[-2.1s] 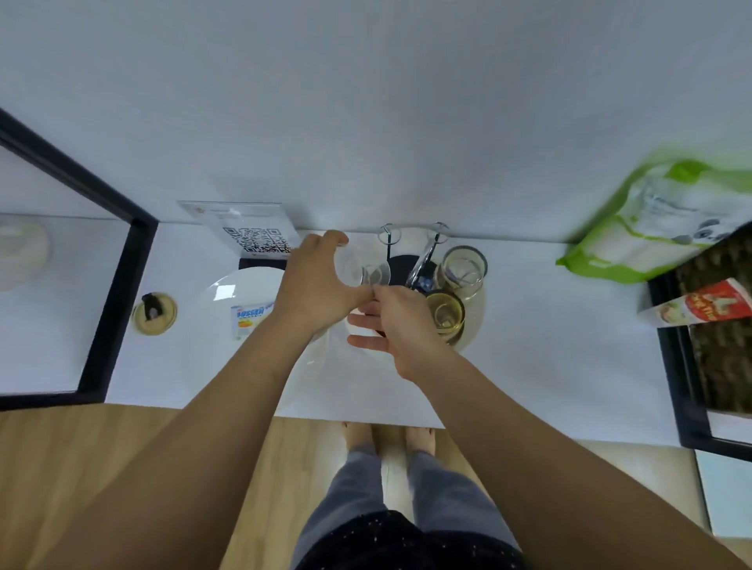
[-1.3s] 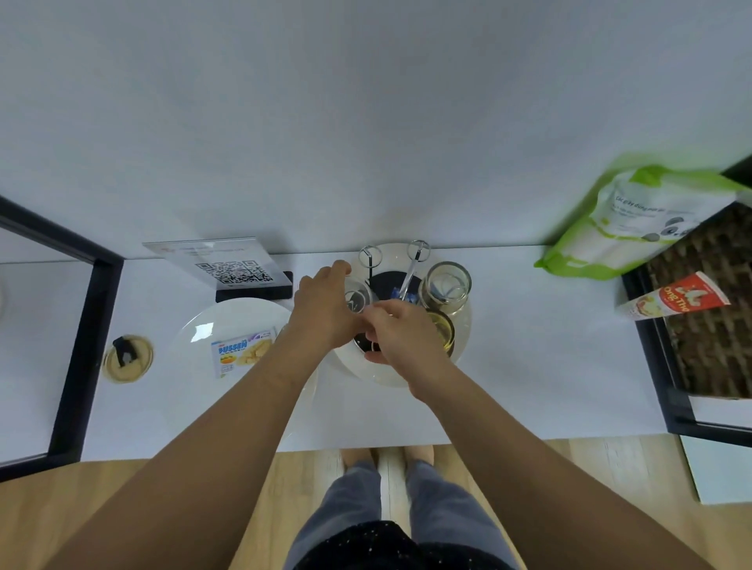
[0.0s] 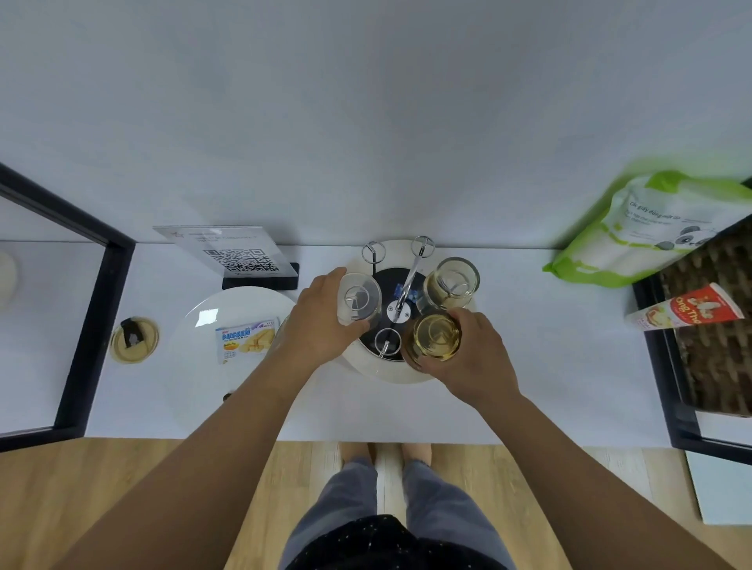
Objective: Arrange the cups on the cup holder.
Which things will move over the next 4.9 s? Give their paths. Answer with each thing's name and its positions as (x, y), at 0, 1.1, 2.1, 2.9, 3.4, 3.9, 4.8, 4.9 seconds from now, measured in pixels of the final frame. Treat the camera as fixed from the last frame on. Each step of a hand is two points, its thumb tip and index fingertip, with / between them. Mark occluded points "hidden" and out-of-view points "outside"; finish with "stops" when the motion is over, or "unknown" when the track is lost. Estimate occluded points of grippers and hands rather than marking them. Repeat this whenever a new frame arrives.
clear plastic cup: (358, 299) (363, 301) (365, 302) (368, 303) (367, 301) (366, 302) (360, 285) (396, 254)
amber glass cup: (432, 337) (447, 331) (430, 327) stops
clear pale-tinted glass cup: (452, 282) (452, 282) (446, 272) (446, 260) (450, 208) (409, 236) (417, 252) (421, 253)
left hand: (373, 322)/(344, 271) (379, 325)/(349, 272) (378, 327)/(355, 275) (378, 328)/(355, 276) (376, 328)/(355, 275) (375, 327)/(354, 273) (365, 309)/(340, 266) (381, 318)/(359, 293)
right hand: (415, 358)/(447, 313) (426, 345)/(460, 311) (432, 284)/(458, 246) (434, 272)/(455, 231) (439, 214)/(463, 164) (402, 246)/(416, 201) (414, 271)/(420, 220) (415, 273)/(425, 220)

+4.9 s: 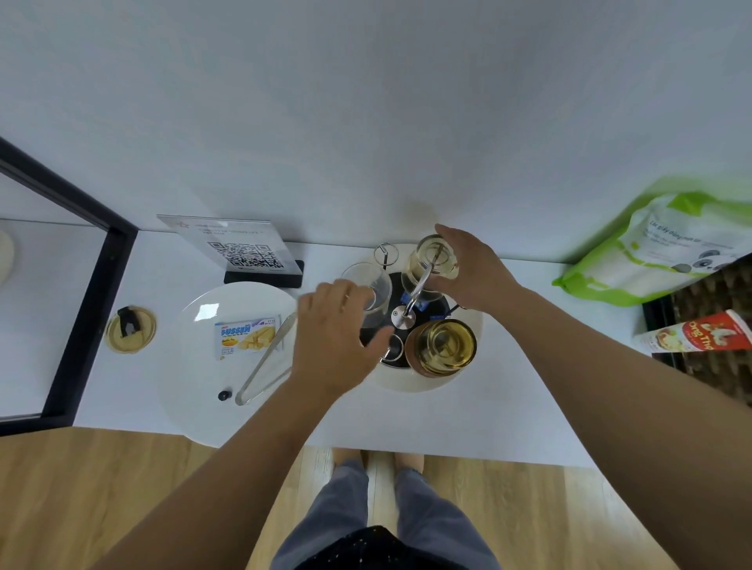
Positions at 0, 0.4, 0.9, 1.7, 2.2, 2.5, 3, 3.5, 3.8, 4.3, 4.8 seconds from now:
clear plastic cup: (368, 288) (368, 288) (368, 288) (368, 288) (368, 288) (368, 288) (368, 288) (410, 257) stops
amber glass cup: (443, 347) (443, 347) (443, 347) (391, 351) (386, 346) (382, 343) (392, 353) stops
clear pale-tinted glass cup: (434, 260) (443, 266) (463, 298) (470, 316) (470, 316) (470, 316) (470, 316) (470, 316) (470, 316) (470, 316) (482, 319)
left hand: (388, 325)/(367, 297) (381, 333)/(373, 322) (354, 296)/(360, 282) (400, 364)/(374, 311) (400, 368)/(374, 311) (397, 366)/(373, 311) (408, 352)/(378, 297) (429, 339)/(392, 280) (424, 340)/(391, 280) (397, 333)/(392, 263) (402, 328)/(418, 268)
right hand: (424, 280)/(438, 226) (450, 290)/(463, 245) (459, 311)/(469, 270) (435, 355)/(444, 334) (430, 357)/(442, 340) (427, 360)/(440, 341) (436, 253)/(433, 210) (413, 278)/(418, 232) (406, 278)/(414, 232) (468, 287)/(481, 268) (461, 333)/(489, 283)

